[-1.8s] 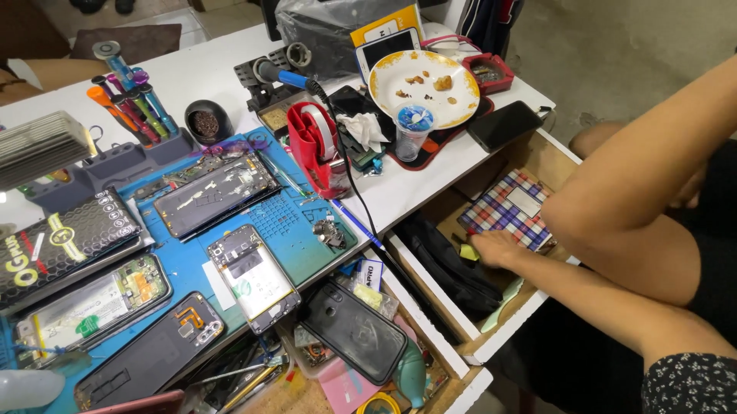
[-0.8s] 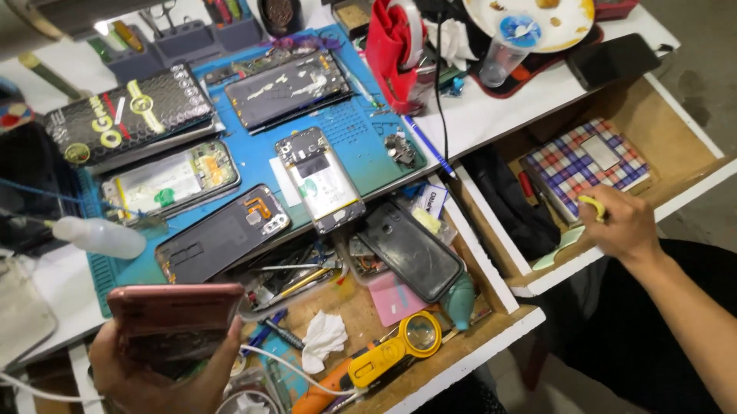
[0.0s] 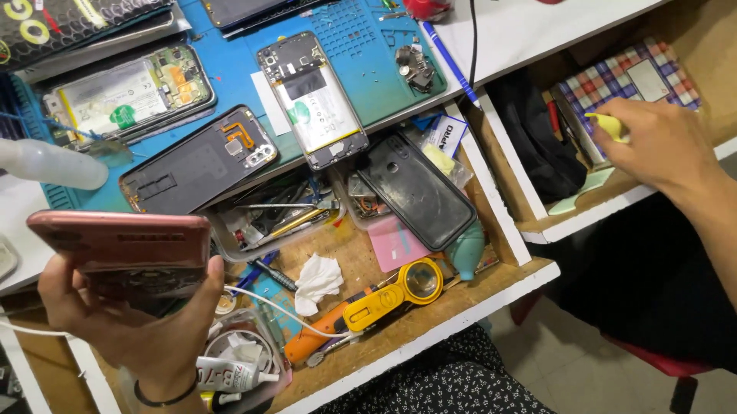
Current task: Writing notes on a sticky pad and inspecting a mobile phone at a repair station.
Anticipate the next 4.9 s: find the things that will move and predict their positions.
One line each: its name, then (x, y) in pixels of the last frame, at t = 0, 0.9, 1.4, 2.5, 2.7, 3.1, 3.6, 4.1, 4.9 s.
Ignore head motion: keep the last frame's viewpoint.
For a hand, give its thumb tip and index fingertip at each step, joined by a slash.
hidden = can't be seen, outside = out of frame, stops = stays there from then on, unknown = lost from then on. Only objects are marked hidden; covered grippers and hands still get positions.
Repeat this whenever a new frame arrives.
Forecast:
yellow sticky label pad: (608, 125) (471, 230) (425, 270) (379, 310) (393, 277) (426, 212) (398, 259) (411, 232) (391, 280)
pink phone with graphic sticker: (129, 255) (121, 257) (155, 247) (156, 253) (250, 270) (272, 234) (246, 256) stops
black pen: hidden (388, 308) hidden hidden (368, 282) (410, 225) (383, 283) (305, 266) (383, 230)
small wooden drawer with white front: (610, 132) (526, 78) stops
left hand: (216, 257)/(70, 260) (213, 258)/(61, 261) (217, 263)/(81, 249) (209, 297)/(96, 235) (251, 318)/(225, 236) (271, 280)/(242, 218) (350, 300)/(349, 279) (269, 319)/(274, 288) (373, 309)/(338, 267)
right hand: (595, 132)/(600, 129) (476, 224)/(451, 222) (382, 306)/(398, 311) (397, 322)/(383, 307) (377, 299)/(370, 294) (407, 212)/(390, 198) (376, 275)/(364, 293) (399, 181)/(360, 181) (397, 223)/(339, 231)

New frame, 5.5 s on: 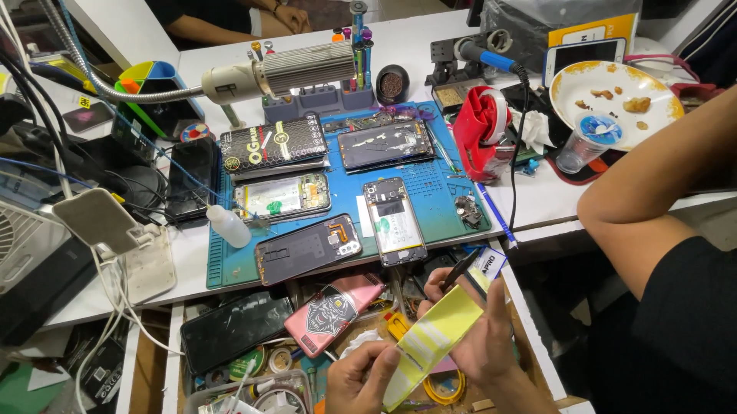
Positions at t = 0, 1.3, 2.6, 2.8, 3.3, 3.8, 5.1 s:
yellow sticky label pad: (432, 342) (421, 347) (512, 301) (541, 299) (541, 301) (475, 307) (390, 287)
black pen: (463, 268) (508, 340) (634, 357) (676, 365) (673, 361) (586, 343) (468, 301)
opened phone with exposed silver battery: (394, 222) (394, 222) (394, 222) (394, 222) (402, 217) (409, 217) (409, 217)
black phone back cover with orange flex cable: (307, 250) (307, 250) (307, 250) (307, 250) (307, 250) (310, 251) (172, 278)
left hand: (397, 348)/(403, 356) (406, 343)/(414, 309) (380, 281)/(380, 273) (389, 268)/(398, 267) (410, 257)/(424, 267) (316, 290)/(309, 264) (162, 320)/(142, 297)
right hand: (494, 283)/(437, 284) (442, 305)/(450, 300) (557, 297)/(551, 327) (597, 295)/(569, 307) (595, 296)/(569, 310) (515, 293)/(488, 305) (416, 273)/(401, 278)

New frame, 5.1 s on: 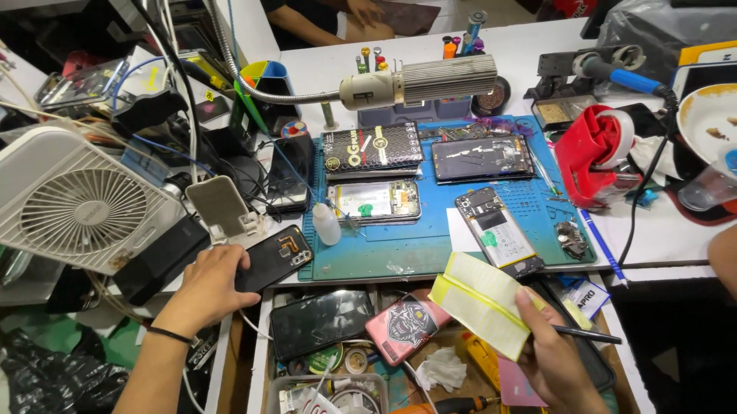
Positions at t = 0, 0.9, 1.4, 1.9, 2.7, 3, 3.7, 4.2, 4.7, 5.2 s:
yellow sticky label pad: (484, 304) (437, 300) (447, 280) (437, 296) (441, 289) (437, 281) (430, 277) stops
black pen: (576, 332) (561, 361) (609, 316) (458, 290) (472, 264) (474, 264) (483, 245) (477, 247) stops
left hand: (257, 300)/(242, 276) (409, 277)/(405, 277) (426, 250)/(416, 248) (415, 263)/(415, 252) (422, 270)/(423, 260) (418, 275)/(417, 255) (427, 289)/(420, 253) stops
right hand: (516, 293)/(495, 295) (513, 311)/(474, 308) (590, 279)/(555, 280) (425, 257)/(419, 254) (438, 240)/(434, 234) (437, 240)/(434, 240) (437, 248)/(438, 254) (433, 248)/(435, 256) stops

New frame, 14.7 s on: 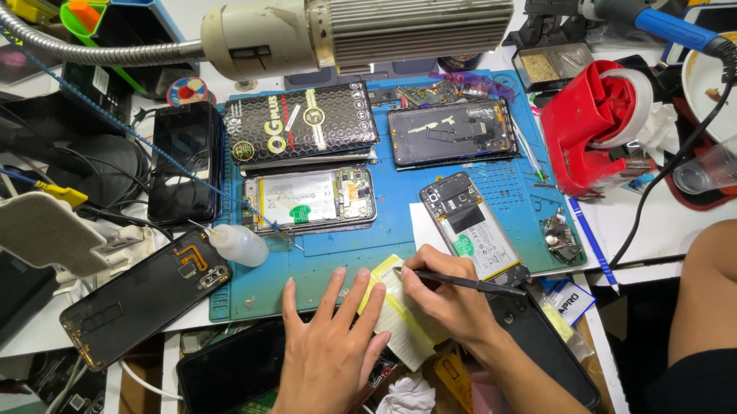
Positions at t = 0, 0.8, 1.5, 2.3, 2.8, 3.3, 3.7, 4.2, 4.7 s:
yellow sticky label pad: (400, 314) (398, 312) (399, 313) (399, 313) (405, 323) (398, 325) (400, 329) (402, 334) (417, 336)
black pen: (462, 282) (459, 283) (460, 283) (471, 284) (457, 294) (459, 305) (456, 301) stops
left hand: (386, 337)/(381, 288) (386, 334)/(382, 287) (386, 336)/(381, 287) (385, 338)/(380, 291) (388, 341)/(378, 290) (381, 335)/(363, 282) (352, 310)/(344, 304) (350, 315)/(338, 321) (386, 336)/(385, 303)
right hand: (402, 272)/(409, 284) (402, 275)/(410, 287) (404, 271)/(411, 285) (414, 256)/(413, 257) (407, 266)/(400, 254) (406, 282)/(400, 271) (404, 282)/(401, 268) (409, 283)/(402, 270) (410, 282)/(402, 269)

